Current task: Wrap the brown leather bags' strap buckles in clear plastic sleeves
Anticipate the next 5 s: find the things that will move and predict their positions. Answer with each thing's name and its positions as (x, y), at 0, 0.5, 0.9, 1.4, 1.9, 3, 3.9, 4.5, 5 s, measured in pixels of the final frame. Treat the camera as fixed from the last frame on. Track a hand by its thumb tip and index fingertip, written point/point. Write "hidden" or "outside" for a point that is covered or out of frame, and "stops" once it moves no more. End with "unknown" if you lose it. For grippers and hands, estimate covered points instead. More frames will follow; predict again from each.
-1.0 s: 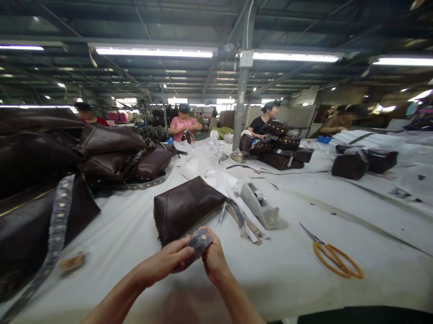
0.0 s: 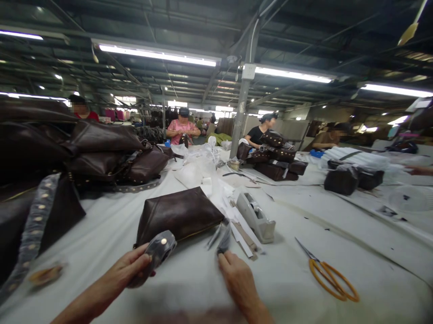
brown leather bag with studded strap: (178, 218) (174, 220) (172, 223) (174, 228) (175, 239) (177, 239) (180, 247) (182, 242) (184, 242)
left hand: (154, 253)/(163, 252) (156, 263)/(163, 268) (158, 244)/(160, 250) (170, 259)/(166, 263) (173, 275)/(166, 285) (179, 298)/(176, 295) outside/(173, 315) outside/(177, 312) (181, 320)/(184, 303)
right hand: (226, 261)/(222, 262) (232, 248)/(222, 250) (205, 251)/(208, 259) (191, 269)/(197, 277) (184, 295)/(196, 303) (181, 297)/(190, 305) outside/(185, 286) (193, 312)/(193, 290) (198, 302)/(195, 286)

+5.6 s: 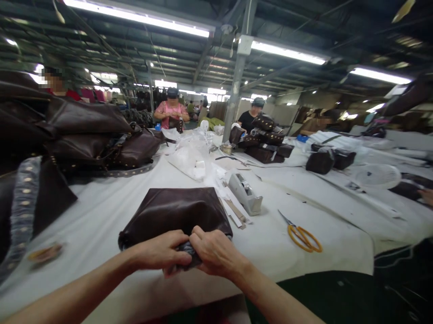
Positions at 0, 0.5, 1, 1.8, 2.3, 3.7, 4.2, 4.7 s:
brown leather bag with studded strap: (177, 216) (164, 203) (168, 205) (173, 194) (169, 188) stops
tan and white paper strip: hidden (226, 206) (226, 209) (213, 220) (197, 234) (189, 229) (187, 228) (190, 233)
left hand: (187, 264)/(188, 260) (177, 235)/(175, 235) (181, 240)/(178, 240) (179, 215)/(179, 218) (172, 205)/(170, 208) (172, 207)/(171, 211) stops
right hand: (192, 264)/(193, 246) (235, 215)/(233, 214) (234, 212)/(231, 214) unknown

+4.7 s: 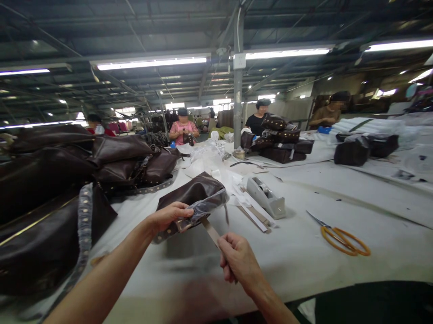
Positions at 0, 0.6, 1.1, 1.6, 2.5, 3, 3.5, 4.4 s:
brown leather bag with studded strap: (191, 196) (195, 197) (198, 197) (191, 197) (184, 200) (186, 206) (183, 211) (192, 214)
tan and white paper strip: (213, 235) (215, 234) (214, 231) (209, 231) (201, 215) (201, 213) (204, 219) (210, 238)
left hand: (195, 212)/(193, 218) (195, 208)/(190, 215) (197, 209)/(192, 213) (197, 211)/(194, 217) (196, 212)/(198, 207) (202, 220)/(202, 214) (201, 232)/(208, 223) (209, 247)/(211, 251)
right hand: (215, 237)/(219, 248) (222, 243)/(223, 250) (218, 238)/(220, 244) (203, 219)/(200, 223) (198, 213)/(200, 218) (210, 240)/(209, 225) (206, 223)/(200, 219) (215, 240)/(214, 245)

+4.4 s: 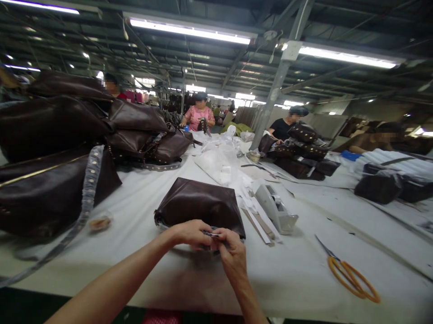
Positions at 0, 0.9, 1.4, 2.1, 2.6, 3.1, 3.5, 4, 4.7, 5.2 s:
tan and white paper strip: (215, 236) (217, 241) (218, 240) (218, 241) (218, 246) (217, 241) (214, 238) (218, 241) (218, 241) (227, 219)
piece of clear tape: hidden hidden hidden hidden hidden hidden hidden hidden (293, 206) (295, 230)
left hand: (214, 246)/(213, 249) (212, 239)/(211, 248) (215, 240)/(213, 246) (214, 239)/(213, 244) (218, 240)/(215, 247) (216, 239)/(211, 244) (215, 238)/(213, 240) (215, 241)/(215, 243) (215, 240)/(215, 241) (227, 220)/(225, 224)
right hand: (219, 239)/(216, 244) (221, 237)/(214, 236) (223, 233)/(216, 236) (223, 236)/(217, 238) (224, 245)/(214, 244) (225, 247)/(216, 239) (223, 240)/(215, 237) (290, 196)/(286, 202) (292, 206)/(296, 211) (298, 229)/(299, 239)

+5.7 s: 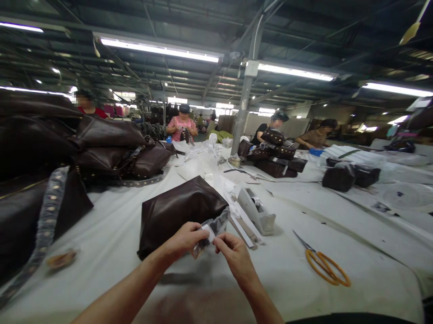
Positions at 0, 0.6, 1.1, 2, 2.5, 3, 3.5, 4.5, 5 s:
brown leather bag with studded strap: (181, 213) (181, 212) (182, 215) (183, 214) (186, 219) (188, 228) (188, 234) (207, 249) (208, 247)
tan and white paper strip: (208, 233) (208, 232) (207, 236) (209, 235) (210, 245) (208, 262) (204, 267) hidden hidden
left hand: (208, 234)/(207, 239) (208, 233)/(207, 240) (209, 235)/(206, 241) (212, 236)/(207, 241) (208, 250)/(206, 234) (197, 274)/(200, 251) (122, 288)/(134, 257) (209, 264)/(210, 226) (206, 261)/(214, 228)
right hand: (214, 238)/(217, 250) (210, 234)/(214, 250) (214, 244)/(213, 251) (214, 242)/(214, 251) (213, 252)/(211, 252) (214, 268)/(210, 281) (215, 282)/(203, 256) (209, 212)/(209, 206) (228, 225)/(215, 185)

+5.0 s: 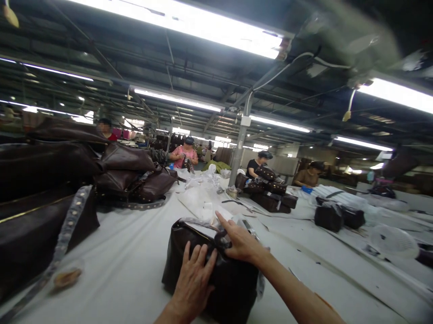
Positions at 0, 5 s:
brown leather bag with studded strap: (211, 270) (301, 244)
brown leather bag with studded strap: (41, 238) (182, 255)
left hand: (208, 287)/(217, 252) (135, 249)/(142, 231)
right hand: (229, 250)/(219, 212) (199, 296)/(196, 297)

